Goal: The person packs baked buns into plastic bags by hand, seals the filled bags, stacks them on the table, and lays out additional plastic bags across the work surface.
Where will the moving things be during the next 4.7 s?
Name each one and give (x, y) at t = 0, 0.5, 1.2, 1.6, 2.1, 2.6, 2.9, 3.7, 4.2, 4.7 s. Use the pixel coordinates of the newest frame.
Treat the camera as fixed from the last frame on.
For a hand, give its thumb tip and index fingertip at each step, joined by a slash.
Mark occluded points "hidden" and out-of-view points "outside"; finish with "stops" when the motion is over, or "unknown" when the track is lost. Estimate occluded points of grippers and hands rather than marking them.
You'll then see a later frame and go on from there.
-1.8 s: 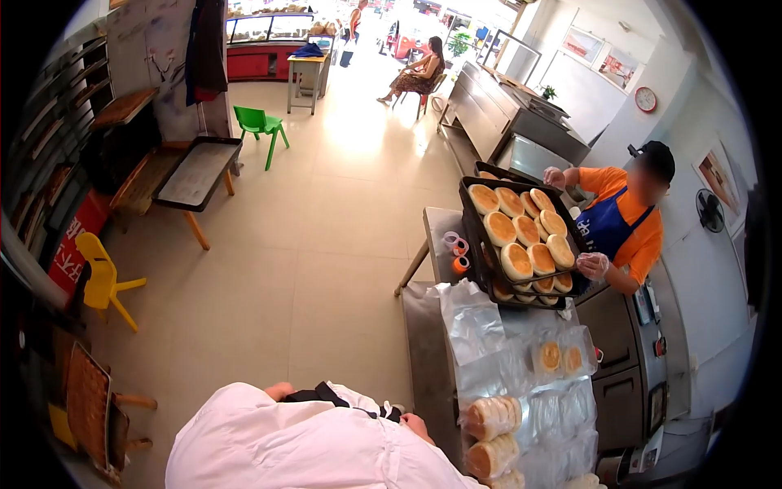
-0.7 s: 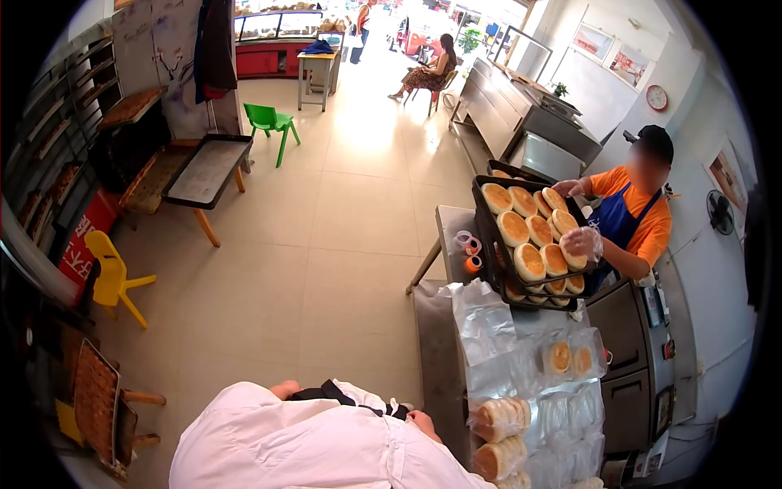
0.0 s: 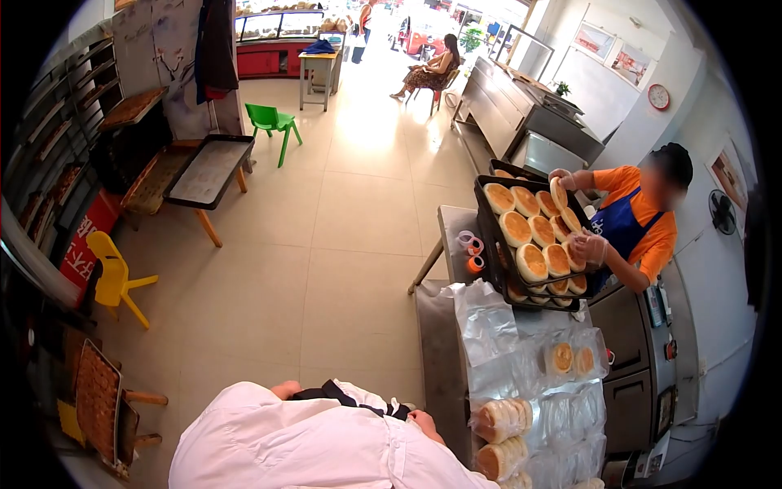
stack of empty plastic bags: (490, 337) (490, 337) (490, 337) (490, 337) (483, 324) (480, 317) (486, 309) (492, 315) (501, 321) (503, 329)
left hand: (308, 394)/(299, 394) (308, 394)/(300, 394) (309, 389)/(299, 388) (361, 356)/(355, 356) (459, 341)/(456, 342) (482, 333)/(471, 346) (496, 320)/(484, 337) (485, 303)/(488, 311) (481, 293)/(483, 297) (491, 293)/(491, 295)
right hand: (404, 414)/(407, 415) (405, 413)/(408, 413) (425, 398)/(424, 397) (474, 358)/(474, 358) (465, 350)/(482, 332) (489, 334)/(489, 339) (501, 326)/(501, 329) (502, 328)/(502, 329) (494, 338)/(493, 341) (497, 346)/(494, 351)

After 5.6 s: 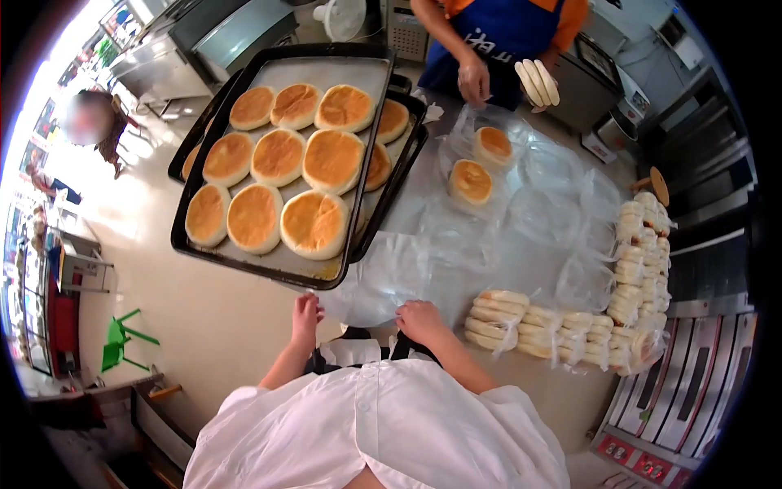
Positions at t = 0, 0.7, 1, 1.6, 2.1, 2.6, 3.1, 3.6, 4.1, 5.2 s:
left hand: (312, 298)/(315, 296) (392, 323)/(394, 309) (391, 323)/(388, 301) (458, 335)/(459, 318) (438, 338)/(437, 324) (407, 361)/(399, 350) (463, 333)/(461, 316) (493, 274)/(495, 258) (463, 112)/(459, 114) (467, 110)/(457, 99)
right hand: (400, 319)/(404, 319) (425, 334)/(430, 327) (477, 342)/(479, 334) (538, 347)/(535, 342) (527, 342)/(526, 330) (501, 349)/(495, 344) (535, 341)/(534, 332) (548, 309)/(545, 305) (527, 159)/(525, 157) (523, 135)/(516, 135)

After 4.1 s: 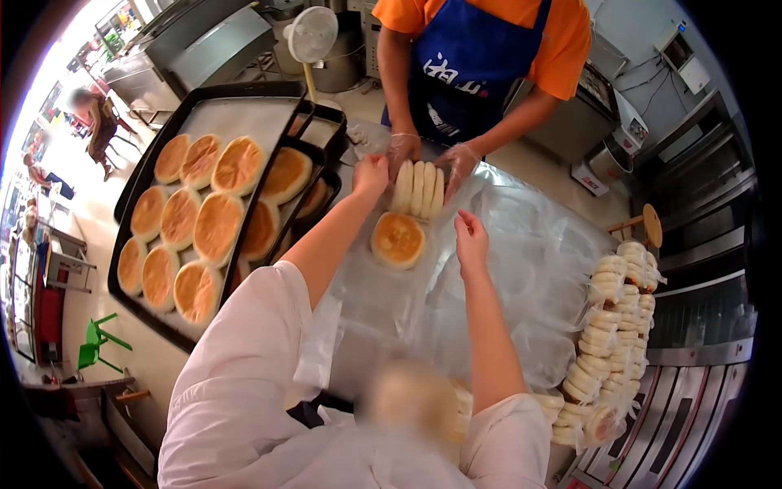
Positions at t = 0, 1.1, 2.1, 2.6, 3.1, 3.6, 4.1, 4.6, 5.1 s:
clear plastic bag of buns: (418, 189) (418, 184) (397, 278) (341, 396) (319, 401) (321, 375) (341, 370) (335, 383) (323, 405)
left hand: (384, 159)/(382, 159) (390, 155)/(380, 141) (344, 203)/(366, 212) (318, 393)/(314, 376) (284, 401)/(283, 400) (272, 392)/(261, 366) (295, 368)/(302, 361) (315, 408)/(312, 391) (311, 425)/(312, 423)
right hand: (459, 219)/(459, 214) (466, 182)/(459, 182) (473, 223)/(465, 236) (359, 395)/(364, 378) (340, 441)/(342, 434) (319, 377)/(337, 357) (320, 367)/(353, 352) (338, 406)/(355, 402) (331, 427)/(352, 415)

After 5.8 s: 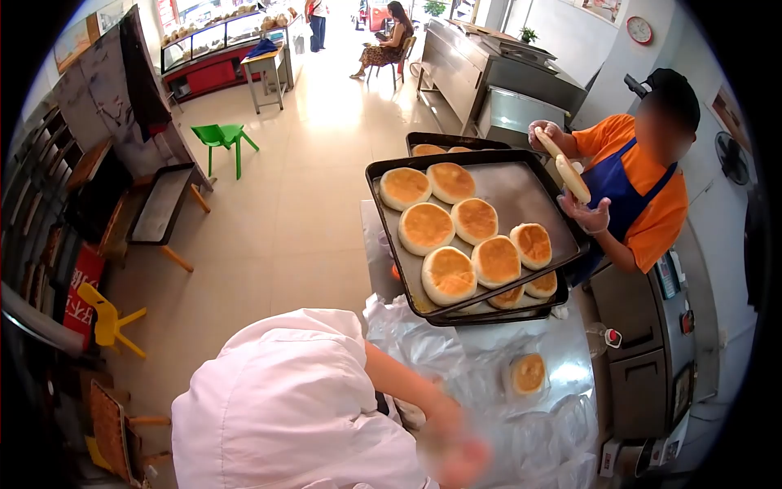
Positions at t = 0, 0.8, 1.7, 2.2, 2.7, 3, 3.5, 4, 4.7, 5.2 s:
clear plastic bag of buns: (440, 428) (438, 417) (441, 412) (451, 410) (429, 406) stops
left hand: (457, 470)/(465, 470) (445, 422)/(449, 422) (437, 385)/(429, 387) (440, 406)/(445, 402) (417, 407)/(429, 398) (421, 405)/(423, 400) (442, 403)/(440, 401) (433, 418)/(435, 414) stops
right hand: (461, 444)/(470, 442) (441, 412)/(464, 409) (462, 437)/(455, 445) (481, 423)/(464, 424) (429, 401)/(434, 397) (428, 408)/(431, 408) (424, 414)/(425, 414) (442, 422)/(446, 421) (446, 412)/(448, 411) (448, 410)/(445, 412)

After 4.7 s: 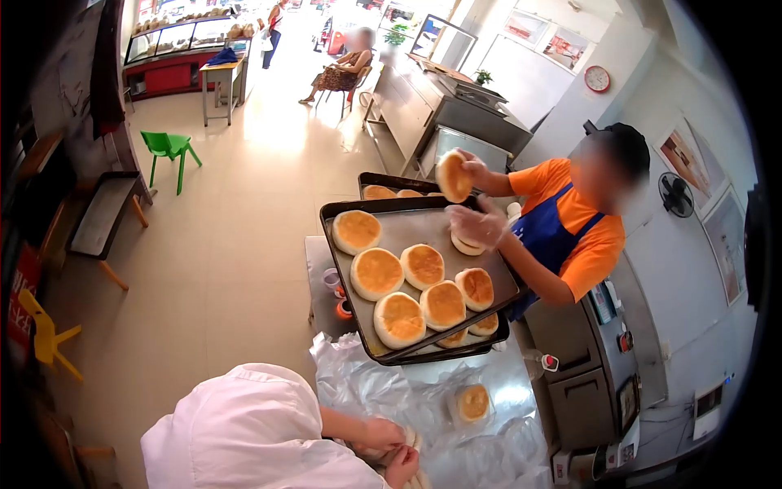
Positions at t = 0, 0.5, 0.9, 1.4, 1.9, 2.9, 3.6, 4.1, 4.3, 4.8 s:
left hand: (394, 446)/(396, 444) (391, 445)/(394, 443) (398, 448)/(400, 446) (422, 441)/(416, 437) (392, 450)/(400, 446) (398, 449)/(401, 447) (390, 453)/(396, 451) (390, 445)/(399, 442) (381, 442)/(390, 442) (416, 434)/(410, 424)
right hand: (402, 444)/(404, 443) (405, 442)/(401, 444) (399, 440)/(397, 440) (400, 443)/(399, 443) (401, 445)/(401, 444) (413, 444)/(416, 442) (404, 449)/(408, 444) (402, 448)/(403, 443) (397, 449)/(406, 443) (394, 461)/(405, 466)

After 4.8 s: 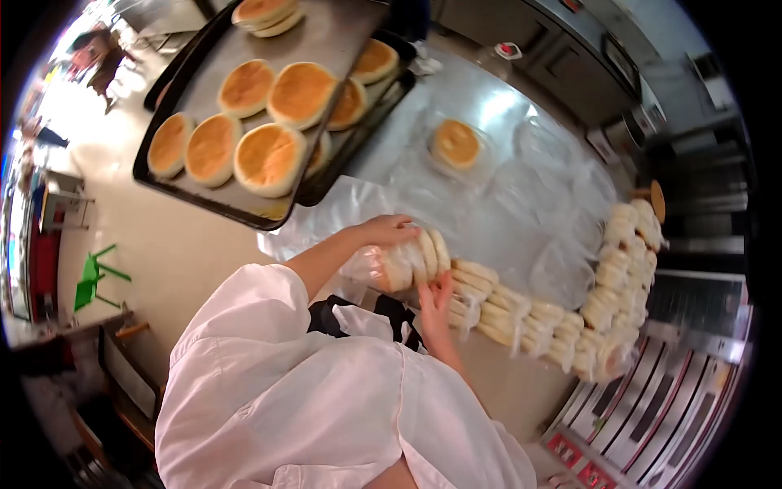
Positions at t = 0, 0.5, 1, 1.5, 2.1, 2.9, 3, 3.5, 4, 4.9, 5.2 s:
left hand: (420, 234)/(411, 222) (408, 257)/(389, 233) (400, 256)/(379, 230) (308, 288)/(306, 276) (274, 323)/(274, 319) (297, 354)/(294, 344) (301, 362)/(297, 352) (281, 384)/(275, 375) (251, 329)/(245, 319) (252, 303)/(252, 297) (243, 296)/(242, 290)
right hand: (422, 285)/(443, 273) (415, 273)/(446, 251) (403, 276)/(424, 247) (395, 284)/(406, 257) (326, 313)/(322, 302) (423, 373)/(424, 367) (435, 374)/(436, 369) (429, 369)/(431, 365) (390, 354)/(393, 352) (369, 336)/(372, 337) (364, 333)/(367, 331)

